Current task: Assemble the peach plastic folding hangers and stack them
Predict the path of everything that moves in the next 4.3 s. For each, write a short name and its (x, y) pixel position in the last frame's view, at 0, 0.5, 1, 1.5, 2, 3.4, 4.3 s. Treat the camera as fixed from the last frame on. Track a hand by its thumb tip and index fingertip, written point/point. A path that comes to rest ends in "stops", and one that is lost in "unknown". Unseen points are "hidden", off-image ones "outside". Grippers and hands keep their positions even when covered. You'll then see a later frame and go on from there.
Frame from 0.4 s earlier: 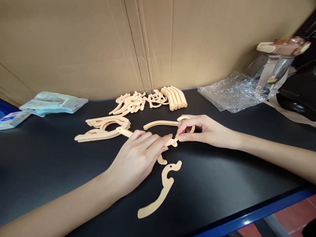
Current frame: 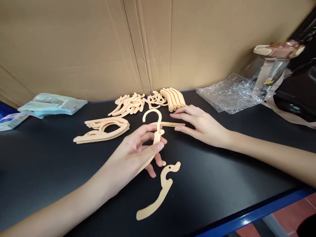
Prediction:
peach plastic hanger hook: (156, 115) (157, 116) (145, 113) (154, 123) (157, 126) stops
peach curved hanger arm: (150, 157) (141, 165) (136, 162) (131, 174) (132, 181) (132, 183) (134, 182)
peach curved hanger arm: (169, 124) (177, 127) (179, 122) (178, 134) (177, 143) (179, 145) (180, 147)
left hand: (167, 141)/(164, 131) (165, 144)/(165, 136) (155, 129)/(157, 130) (159, 130)/(162, 134) (164, 137)/(165, 131) (169, 142)/(162, 148) (172, 139)/(161, 148)
right hand: (177, 128)/(170, 118) (179, 128)/(178, 128) (183, 125)/(184, 123) (180, 137)/(183, 135) (176, 148)/(181, 138) (177, 149)/(186, 139) (177, 154)/(188, 141)

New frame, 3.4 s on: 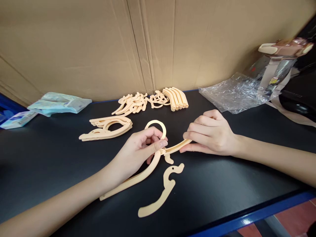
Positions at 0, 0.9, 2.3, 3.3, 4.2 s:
peach plastic hanger hook: (160, 125) (160, 124) (170, 113) (172, 125) (189, 119)
peach curved hanger arm: (135, 180) (137, 178) (163, 133) (163, 142) (173, 135)
peach curved hanger arm: (182, 144) (182, 146) (196, 117) (193, 130) (198, 116)
peach notched hanger end piece: (167, 158) (167, 158) (167, 158) (167, 158) (141, 150)
left hand: (171, 140)/(165, 147) (174, 137)/(164, 146) (156, 138)/(165, 132) (156, 143)/(169, 139) (144, 152)/(155, 149)
right hand: (179, 148)/(188, 138) (179, 152)/(190, 140) (186, 123)/(206, 121) (182, 149)/(179, 142) (186, 145)/(191, 141)

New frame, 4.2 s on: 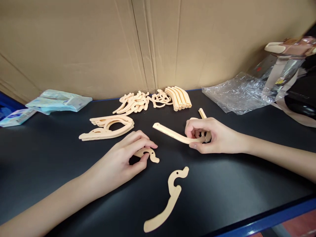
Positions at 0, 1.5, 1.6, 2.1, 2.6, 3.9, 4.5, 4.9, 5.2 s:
peach plastic hanger hook: (194, 120) (198, 120) (198, 120) (199, 120) (198, 122) (200, 119) (202, 116) stops
peach curved hanger arm: (177, 136) (178, 139) (177, 142) (180, 149) (178, 153) (175, 158) stops
peach curved hanger arm: (203, 117) (206, 116) (205, 116) (205, 116) (205, 118) (208, 118) (212, 117) stops
peach notched hanger end piece: (144, 151) (144, 140) (145, 141) (147, 147) (142, 152) (145, 157) stops
left hand: (147, 153)/(158, 150) (144, 146)/(147, 144) (144, 147)/(146, 143) (152, 150)/(155, 150) (155, 159)/(142, 157) (156, 160)/(142, 165) (156, 161)/(143, 164) (156, 161)/(142, 162) (155, 162)/(140, 162)
right hand: (190, 146)/(195, 143) (188, 152)/(195, 145) (190, 154)/(197, 147) (192, 160)/(201, 150) (192, 165)/(190, 157) (188, 169)/(189, 162) (186, 166)/(188, 160) (186, 165)/(195, 157) (185, 164)/(195, 157)

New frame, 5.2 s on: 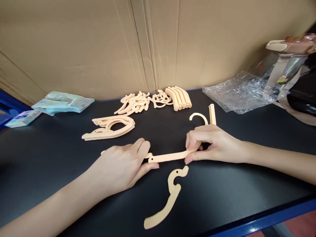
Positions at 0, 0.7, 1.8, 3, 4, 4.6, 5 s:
peach plastic hanger hook: (200, 115) (197, 121) (195, 122) (190, 122) (177, 121) (186, 128) (197, 122)
peach curved hanger arm: (174, 157) (174, 156) (177, 161) (174, 157) (166, 155) (183, 172) (184, 159)
peach curved hanger arm: (213, 117) (207, 120) (205, 120) (208, 120) (198, 131) (208, 120) (212, 120)
peach notched hanger end piece: (147, 155) (146, 158) (144, 164) (151, 139) (158, 144) (154, 161) (149, 157)
left hand: (155, 161)/(141, 161) (154, 160)/(140, 160) (150, 166)/(146, 166) (160, 170)/(158, 139) (145, 158)/(164, 152) (154, 161)/(164, 155) (148, 163)/(162, 159)
right hand: (185, 163)/(195, 156) (187, 165)/(195, 156) (189, 171)/(195, 157) (183, 161)/(187, 153) (183, 148)/(180, 141) (186, 168)/(197, 155) (185, 165)/(188, 163)

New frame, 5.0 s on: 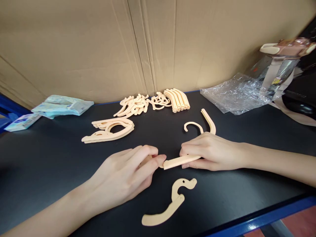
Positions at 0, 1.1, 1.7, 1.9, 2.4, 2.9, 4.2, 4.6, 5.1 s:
peach plastic hanger hook: (195, 124) (199, 130) (196, 123) (194, 123) (186, 125) (180, 127) (183, 120) (188, 118) (191, 116)
peach curved hanger arm: (183, 160) (193, 170) (190, 158) (189, 156) (191, 161) (179, 153) (174, 152) stops
peach curved hanger arm: (210, 122) (217, 127) (223, 127) (221, 125) (217, 119) (214, 122) stops
peach notched hanger end piece: (149, 159) (134, 178) (157, 160) (156, 158) (152, 154) (149, 158) (149, 150) (147, 146) (146, 154)
left hand: (148, 164)/(162, 160) (161, 181)/(166, 169) (155, 160)/(151, 170) (155, 159)/(143, 172) (153, 157)/(151, 162) (152, 156)/(156, 160) (149, 152)/(148, 157) (148, 148)/(136, 162) (158, 161)/(138, 165)
right hand: (184, 166)/(187, 164) (179, 183)/(183, 178) (177, 172)/(180, 166) (176, 168)/(178, 162) (185, 150)/(180, 144) (188, 160)/(184, 154) (185, 153)/(188, 151) stops

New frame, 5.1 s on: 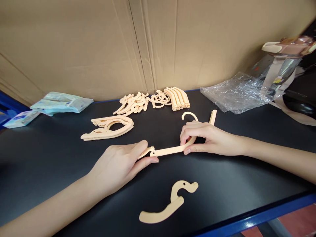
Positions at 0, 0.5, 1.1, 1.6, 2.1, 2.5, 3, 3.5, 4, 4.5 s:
peach plastic hanger hook: (191, 114) (190, 115) (191, 116) (191, 116) (191, 119) (190, 117) (185, 117) (182, 118) (180, 120) (179, 121)
peach curved hanger arm: (212, 120) (212, 121) (211, 120) (210, 120) (210, 120) (211, 120) (212, 121) (210, 122) (204, 127) (201, 129)
peach notched hanger end piece: (145, 152) (146, 154) (144, 153) (145, 154) (143, 160) (145, 159) (161, 142) (163, 146) (165, 149) hidden
left hand: (156, 159)/(137, 163) (156, 161)/(138, 163) (155, 159)/(137, 162) (155, 161)/(138, 163) (154, 160)/(139, 164) (147, 158)/(144, 163) (149, 153)/(158, 155) (157, 166)/(161, 150) (151, 160)/(163, 153) (145, 157)/(163, 154)
right hand: (184, 154)/(186, 151) (184, 155)/(186, 151) (184, 156)/(187, 152) (184, 156)/(186, 152) (184, 156)/(186, 153) (185, 157)/(187, 153) (183, 152)/(182, 146) (182, 154)/(175, 137) (182, 154)/(172, 132) (182, 147)/(173, 133)

